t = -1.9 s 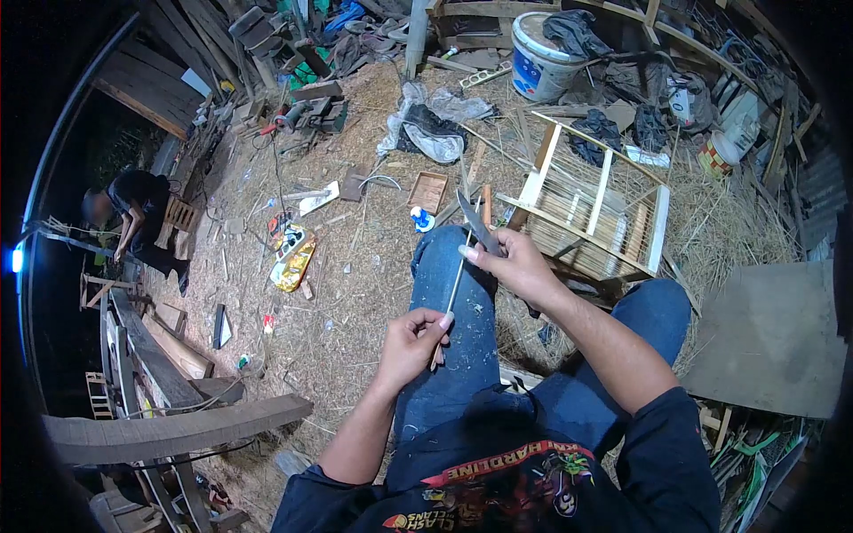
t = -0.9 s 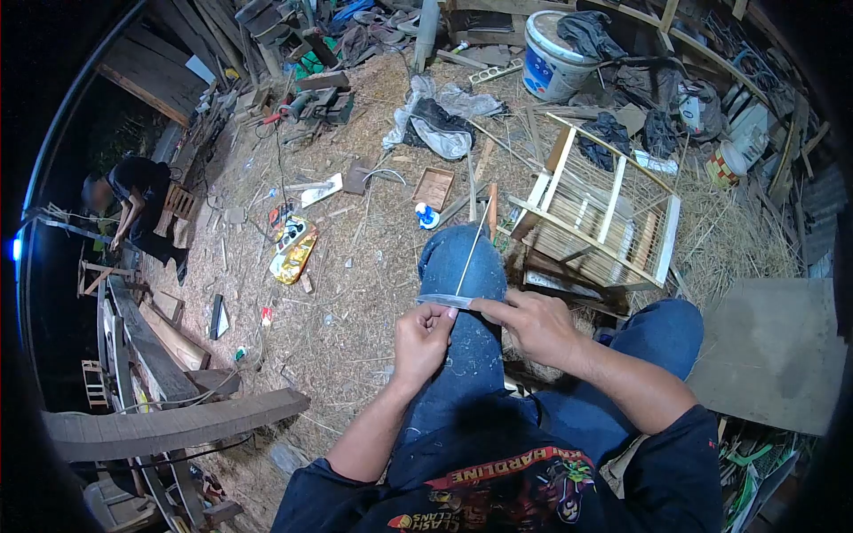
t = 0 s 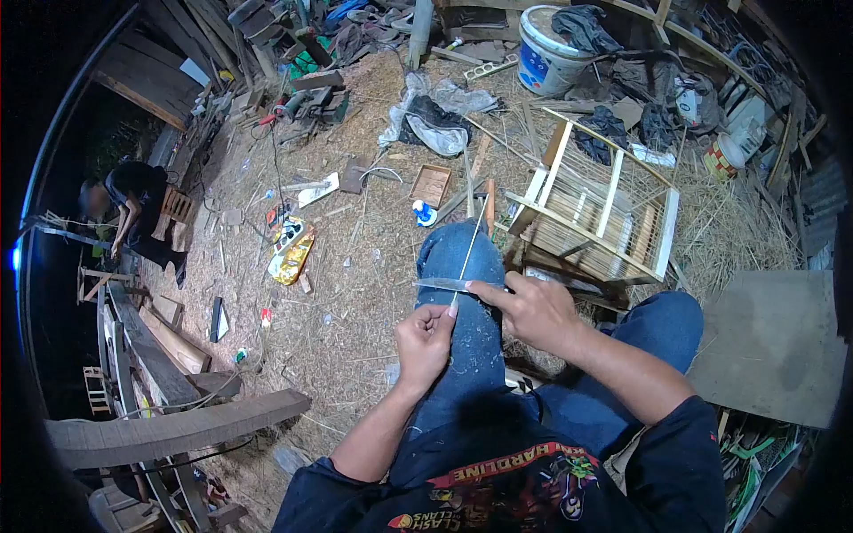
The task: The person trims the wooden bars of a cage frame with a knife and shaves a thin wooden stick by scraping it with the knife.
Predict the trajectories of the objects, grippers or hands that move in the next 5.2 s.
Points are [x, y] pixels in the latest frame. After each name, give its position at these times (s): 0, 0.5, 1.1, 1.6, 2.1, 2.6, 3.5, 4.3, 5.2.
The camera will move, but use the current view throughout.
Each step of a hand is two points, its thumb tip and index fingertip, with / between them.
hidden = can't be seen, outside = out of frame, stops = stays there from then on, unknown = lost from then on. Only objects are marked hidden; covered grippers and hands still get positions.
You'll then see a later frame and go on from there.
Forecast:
steel-bladed knife: [453, 285] [452, 286] [461, 267] [464, 259] [452, 282] [449, 289] [460, 257] [458, 262] [466, 250]
thin wooden stick: [467, 263] [466, 263] [464, 268] [463, 267] [463, 267] [462, 268] [459, 279] [455, 288] [448, 295]
left hand: [452, 309]/[454, 313] [452, 310]/[453, 315] [450, 314]/[451, 321] [448, 317]/[449, 322] [449, 319]/[448, 322] [448, 321]/[446, 326] [441, 330]/[440, 335] [437, 337]/[435, 345] [425, 341]/[426, 352]
right hand: [503, 307]/[472, 289] [506, 308]/[470, 287] [514, 293]/[481, 270] [507, 285]/[481, 267] [504, 303]/[472, 284] [505, 295]/[472, 280] [501, 287]/[474, 268] [499, 276]/[478, 259] [504, 270]/[483, 254]

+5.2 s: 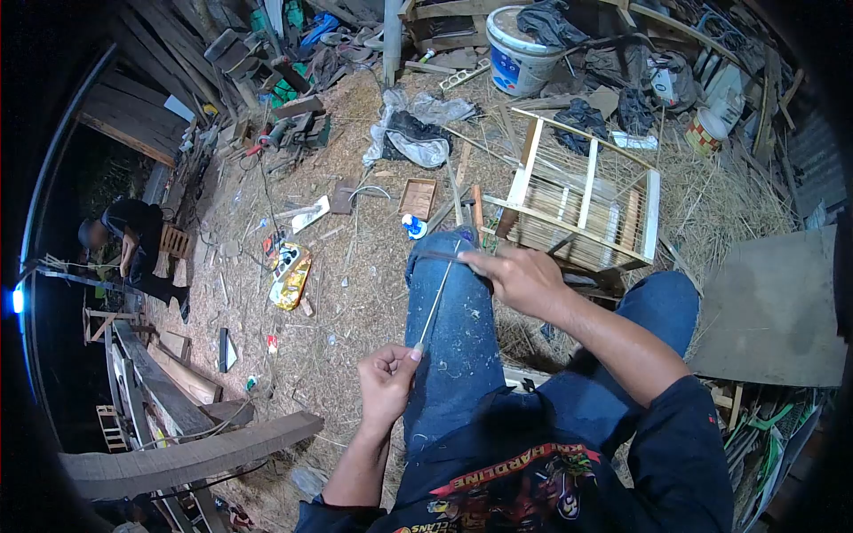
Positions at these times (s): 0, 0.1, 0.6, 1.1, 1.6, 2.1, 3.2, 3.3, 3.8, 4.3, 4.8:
steel-bladed knife: [448, 257] [449, 257] [467, 240] [446, 283] [440, 303] [446, 279] [454, 250] [447, 263] [449, 258] [474, 217] [460, 238]
thin wooden stick: [435, 302] [435, 304] [436, 304] [442, 297] [448, 289] [447, 293] [445, 296] [443, 299] [441, 302] [460, 311] [448, 338]
left hand: [417, 349]/[419, 360] [419, 351]/[418, 361] [415, 354]/[420, 363] [430, 342]/[434, 344] [443, 335]/[443, 339] [437, 339]/[438, 344] [432, 341]/[433, 349] [432, 342]/[433, 348] [428, 344]/[425, 351] [441, 360]/[444, 363] [457, 312]/[460, 315]
right hand: [486, 273]/[465, 260] [487, 269]/[467, 257] [489, 254]/[477, 239] [479, 297]/[468, 283] [489, 312]/[460, 302] [492, 298]/[464, 285] [492, 262]/[471, 252] [487, 276]/[467, 266] [483, 268]/[465, 257] [467, 253]/[476, 260] [468, 258]/[478, 258]

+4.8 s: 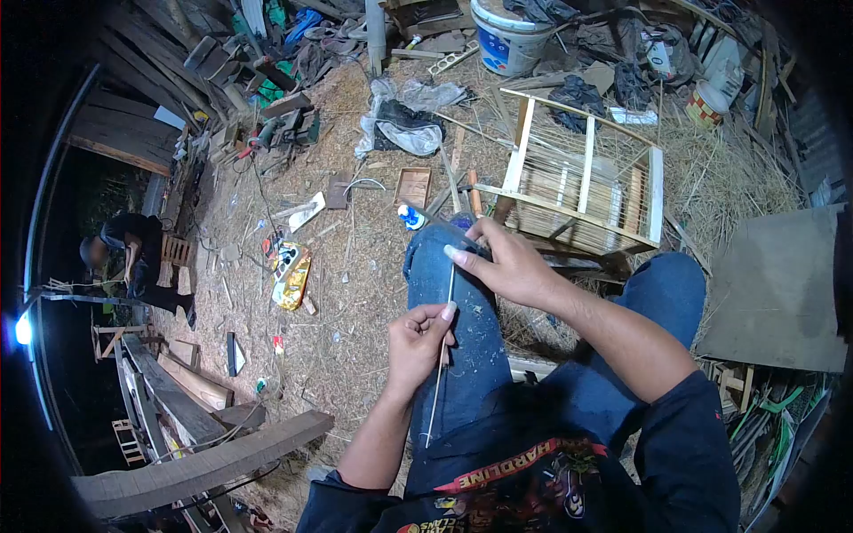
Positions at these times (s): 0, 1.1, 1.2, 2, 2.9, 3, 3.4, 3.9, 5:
steel-bladed knife: [450, 232] [443, 274] [440, 282] [444, 276] [455, 251] [448, 275] [455, 254] [450, 261] [447, 268]
left hand: [452, 310]/[456, 312] [446, 289]/[453, 298] stops
right hand: [459, 254]/[471, 252] [494, 283]/[468, 273] [488, 291]/[463, 281] [494, 288]/[465, 273] [503, 269]/[476, 249] [495, 282]/[471, 268] [498, 274]/[475, 260] [492, 279]/[470, 266] [497, 284]/[471, 267]

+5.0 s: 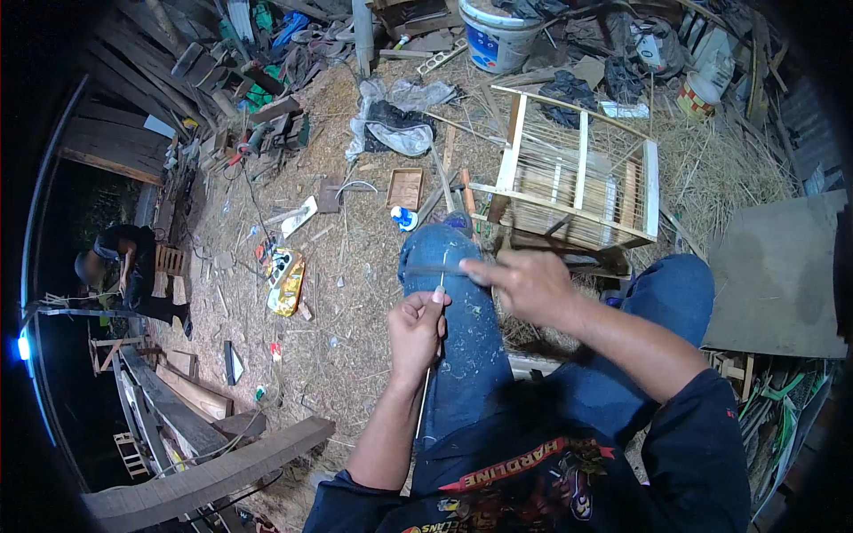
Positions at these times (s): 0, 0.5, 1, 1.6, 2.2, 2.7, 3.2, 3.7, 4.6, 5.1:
steel-bladed knife: [444, 270] [443, 275] [444, 272] [454, 241] [444, 282] [467, 235] [447, 263] [450, 256] [463, 232] [449, 254]
right hand: [495, 284]/[468, 269] [492, 289]/[467, 272] [496, 281]/[467, 269] [503, 256]/[475, 241] [494, 294]/[466, 279] [508, 253]/[484, 240] [496, 275]/[468, 261] [496, 270]/[471, 256] [508, 252]/[486, 233] [497, 271]/[471, 253]

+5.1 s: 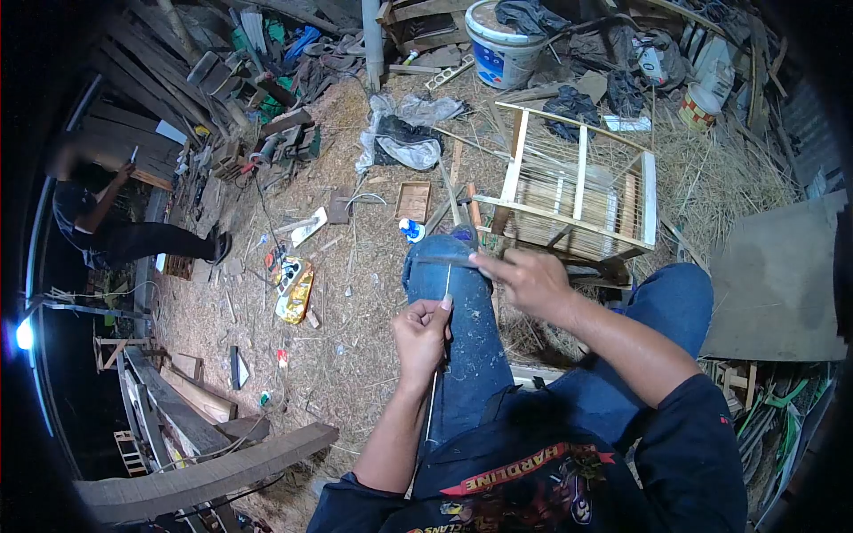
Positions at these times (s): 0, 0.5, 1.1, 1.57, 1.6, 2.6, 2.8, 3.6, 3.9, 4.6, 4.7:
steel-bladed knife: [453, 261] [450, 274] [447, 276] [464, 242] [460, 247] [445, 249] [439, 269] [438, 254] [441, 248] [440, 251] [441, 258]
thin wooden stick: [439, 345] [437, 344] [437, 344] [437, 342] [437, 340] [434, 330] [433, 331] [424, 330] [422, 323] [431, 324] [431, 323]
left hand: [448, 298]/[447, 311] [449, 298]/[448, 310] [447, 297]/[447, 309] [447, 293]/[446, 308] [446, 291]/[446, 306] [439, 307]/[447, 322] [438, 308]/[446, 321] [428, 310]/[437, 323] [426, 305]/[434, 321] [440, 308]/[439, 321] [439, 306]/[438, 319]
right hand: [499, 278]/[474, 260] [498, 290]/[467, 274] [494, 288]/[467, 273] [505, 263]/[486, 247] [503, 264]/[485, 248] [465, 254]/[481, 258] [463, 267]/[480, 272] [459, 258]/[474, 263] [459, 254]/[478, 256] [459, 257]/[481, 263] [462, 264]/[483, 270]

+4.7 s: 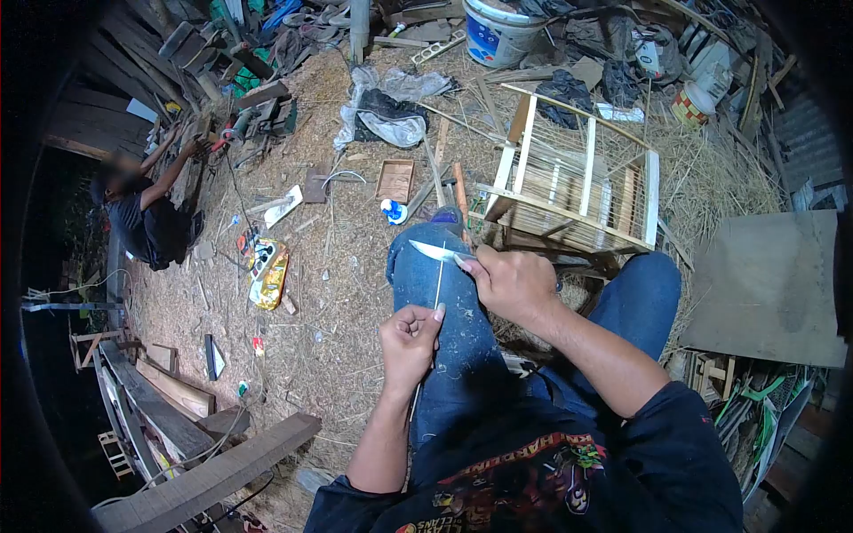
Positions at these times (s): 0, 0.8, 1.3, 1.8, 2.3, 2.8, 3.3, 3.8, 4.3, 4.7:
steel-bladed knife: [444, 255] [439, 256] [438, 284] [437, 280] [443, 281] [446, 299] [448, 275] [450, 277] [447, 284] [441, 296]
thin wooden stick: [433, 325] [436, 320] [435, 320] [429, 322] [432, 319] [437, 310] [434, 306] [435, 303] [440, 296] [439, 308]
left hand: [442, 307]/[440, 320] [439, 307]/[442, 317] [439, 306]/[441, 317] [428, 326]/[434, 334] [430, 323]/[439, 332] [435, 314]/[444, 323] [427, 321]/[433, 330] [431, 315]/[438, 326] [432, 315]/[437, 326] [427, 332]/[434, 338]
right hand: [468, 263]/[488, 268] [468, 263]/[488, 269] [466, 291]/[486, 295] [464, 290]/[484, 293] [469, 293]/[491, 299] [471, 308]/[491, 313] [471, 285]/[490, 289] [477, 289]/[495, 293] [470, 294]/[491, 299] [466, 314]/[484, 318]

